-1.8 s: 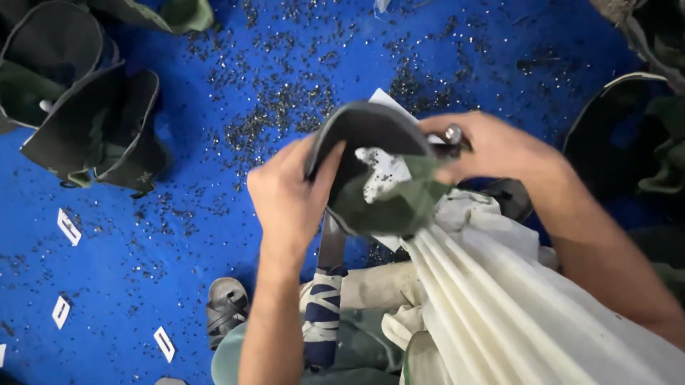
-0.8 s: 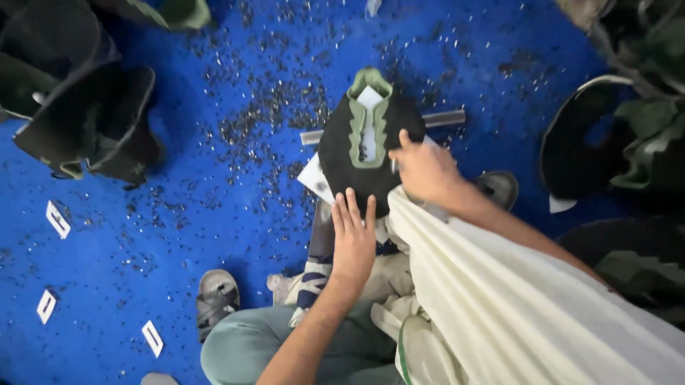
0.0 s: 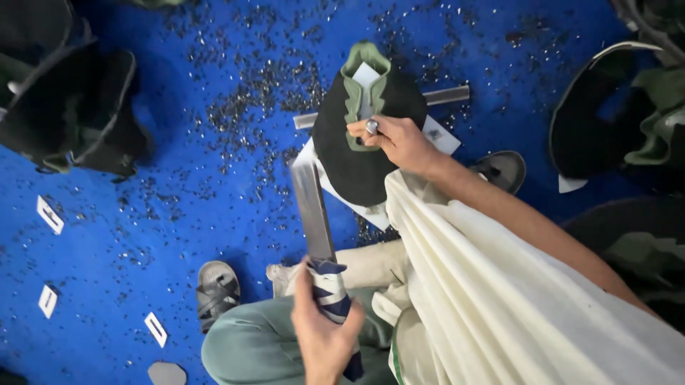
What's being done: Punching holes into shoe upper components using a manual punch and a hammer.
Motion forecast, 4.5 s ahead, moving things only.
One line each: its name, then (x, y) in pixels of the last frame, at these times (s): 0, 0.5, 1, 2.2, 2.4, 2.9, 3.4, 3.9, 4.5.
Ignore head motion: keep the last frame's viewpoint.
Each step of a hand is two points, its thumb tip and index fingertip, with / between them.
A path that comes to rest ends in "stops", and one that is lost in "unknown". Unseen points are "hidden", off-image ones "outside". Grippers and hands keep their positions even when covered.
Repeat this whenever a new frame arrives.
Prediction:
flat metal bar hammer with cloth-wrapped handle: (322, 257) (349, 219) (313, 335) (321, 298) (354, 193) (326, 268) (257, 255) (337, 216) (333, 207)
small metal hole punch: (371, 127) (399, 110) (377, 124) (377, 96) (393, 77) (376, 96) (354, 121) (360, 127) (363, 104)
left hand: (354, 300)/(313, 257) (367, 250)/(346, 239) (365, 264)/(338, 260) (359, 233)/(341, 232) (371, 224)/(348, 214) (372, 220)/(344, 203) (343, 277)/(307, 276) (357, 244)/(337, 236) (355, 238)/(335, 233)
right hand: (369, 137)/(365, 137) (383, 117)/(376, 126) (376, 127)/(371, 129) (373, 99)/(366, 96) (380, 80)/(375, 89) (374, 96)/(364, 88) (349, 124)/(344, 128) (352, 138)/(343, 137) (352, 111)/(348, 114)

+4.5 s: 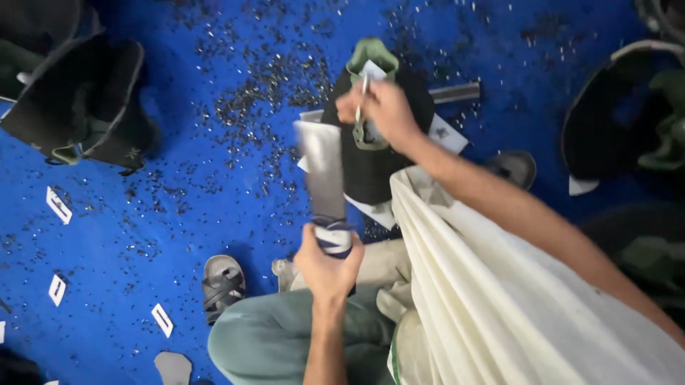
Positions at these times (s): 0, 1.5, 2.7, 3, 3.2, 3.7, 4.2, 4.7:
flat metal bar hammer with cloth-wrapped handle: (327, 203) (306, 268) (378, 299) (378, 299) (378, 299) (378, 299) (378, 299) (334, 252)
small metal hole punch: (363, 96) (356, 91) (595, 90) (548, 72) (512, 59) (400, 16) (404, 156) (375, 117)
black shoe upper with green trim: (623, 115) (623, 115) (632, 102) (503, 83) (405, 126) (359, 48) (361, 125) (358, 130)
left hand: (354, 232)/(334, 228) (348, 200)/(316, 185) (329, 206)/(326, 197) (409, 198)/(376, 139) (350, 165)/(341, 139) (326, 82)/(335, 48) (365, 218)/(374, 187) (363, 287)/(321, 248)
right hand: (351, 103)/(347, 107) (354, 93)/(347, 86) (562, 107)/(619, 86) (559, 24)/(499, 59) (456, 90)/(421, 112) (404, 42)/(379, 4) (418, 161)/(394, 135) (365, 130)/(367, 133)

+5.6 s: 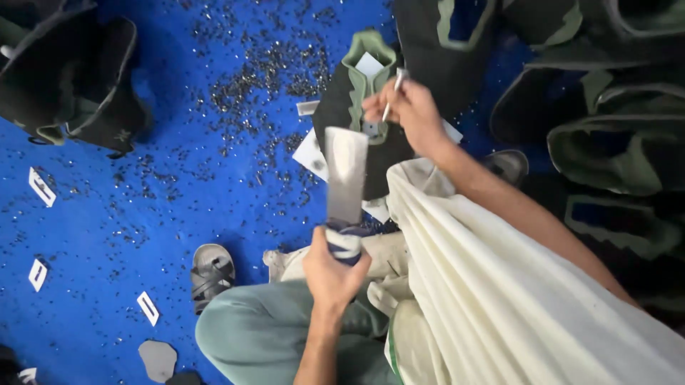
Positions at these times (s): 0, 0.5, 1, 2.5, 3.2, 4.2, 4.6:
flat metal bar hammer with cloth-wrapped handle: (345, 203) (310, 342) (297, 329) hidden (286, 356) (338, 206) (335, 293)
small metal hole punch: (393, 95) (374, 127) (379, 80) (373, 74) (352, 103) (355, 111) (353, 112)
left hand: (364, 248)/(341, 237) (370, 238)/(338, 234) (349, 284)/(310, 282) (358, 227)/(338, 213) (337, 355)/(313, 330) (353, 230)/(334, 222) (350, 243)/(331, 235)
right hand: (381, 105)/(380, 111) (371, 124)/(360, 117) (372, 91)/(369, 90) (364, 78)/(360, 73) (346, 111)/(346, 118) (350, 116)/(337, 116) (351, 105)/(337, 97)

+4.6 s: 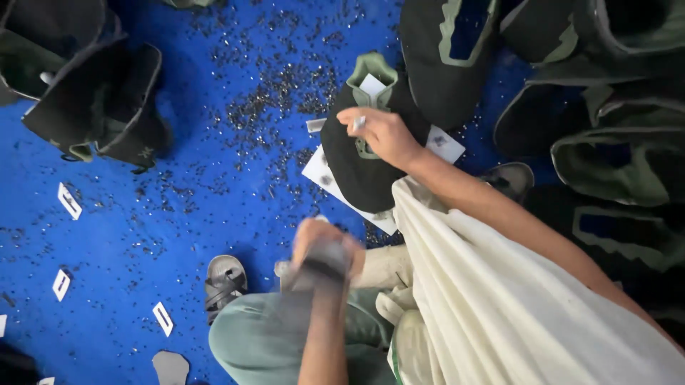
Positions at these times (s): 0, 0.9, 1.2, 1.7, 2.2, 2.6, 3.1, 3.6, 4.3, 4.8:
flat metal bar hammer with cloth-wrapped handle: (316, 283) (336, 191) (301, 323) (323, 279) (294, 320) (294, 320) (294, 320) (294, 320) (327, 244) (259, 334)
small metal hole punch: (359, 124) (372, 53) (362, 81) (478, 46) (485, 72) (404, 138) hidden hidden (382, 120) (375, 132)
black shoe upper with green trim: (372, 134) (372, 134) (372, 134) (372, 134) (313, 74) hidden hidden hidden hidden hidden
black shoe upper with green trim: (449, 56) (449, 56) (449, 56) (455, 25) (436, 83) (392, 169) (354, 33) (360, 126) (365, 124) (365, 124)
left hand: (354, 250)/(334, 241) (354, 231)/(331, 226) (337, 249)/(301, 248) (331, 304)/(303, 281) (286, 52)/(265, 42) (370, 188)/(364, 147) (312, 43)/(303, 25) (372, 211)/(373, 168) (344, 283)/(312, 243) (335, 307)/(258, 267)
right hand: (357, 117)/(344, 110) (366, 50)/(365, 64) (356, 88)/(350, 84) (472, 41)/(475, 32) (469, 79)/(464, 91) (398, 154)/(397, 158) (382, 27)/outside (412, 166)/(388, 136) (375, 126)/(374, 129) (372, 138)/(357, 131)

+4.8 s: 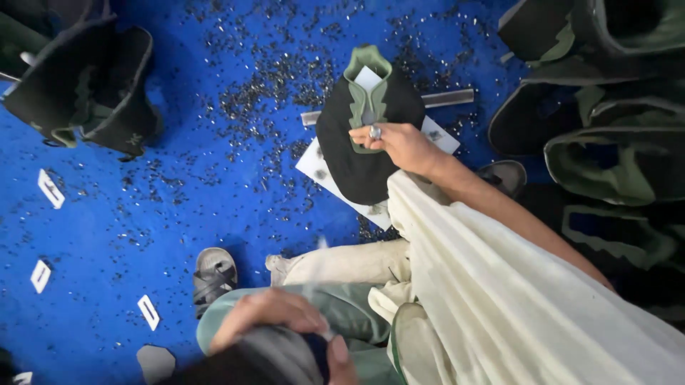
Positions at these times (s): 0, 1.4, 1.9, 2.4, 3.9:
flat metal bar hammer with cloth-wrapped handle: (273, 358) (281, 322) (260, 319) (321, 195) (279, 218)
small metal hole punch: (375, 134) (376, 90) (380, 78) (386, 67) (354, 104)
left hand: (338, 316)/(258, 275) (343, 270)/(303, 273) (350, 277)/(335, 281) (353, 234)/(325, 224) (336, 253)/(296, 242)
right hand: (371, 139)/(356, 132) (370, 103)/(364, 103) (376, 72)/(371, 76) (383, 55)/(377, 65) (348, 107)/(343, 112)

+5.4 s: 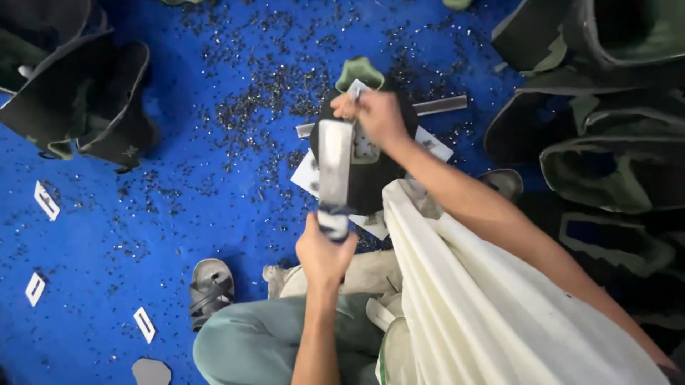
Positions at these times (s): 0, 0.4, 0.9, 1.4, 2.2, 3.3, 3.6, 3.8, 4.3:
flat metal bar hammer with cloth-wrapped handle: (334, 192) (266, 360) (346, 287) stops
small metal hole punch: (354, 107) (361, 78) (430, 67) outside (414, 64) (442, 136) (455, 146) (426, 115) (368, 106)
black shoe upper with green trim: (362, 137) (362, 137) (362, 137) outside hidden hidden hidden hidden hidden
black shoe upper with green trim: hidden hidden outside outside (352, 78) (373, 138) (371, 132) stops
white square cutting board: (369, 166) (369, 166) (369, 166) (369, 166) (369, 166) (369, 166) (378, 163) (383, 163) (380, 158)
left hand: (350, 228)/(328, 215) (332, 287)/(307, 276) (330, 285)/(300, 262) outside (315, 86)/(312, 68) (352, 179)/(335, 163) (351, 160)/(313, 145) (349, 158)/(314, 143) (349, 155)/(315, 139)
right hand: (349, 103)/(341, 99) (351, 89)/(350, 91) (434, 52)/(422, 45) outside (377, 84)/(380, 62) (435, 144)/(422, 126) (453, 145)/(443, 128) (410, 117)/(406, 108) (364, 101)/(364, 97)

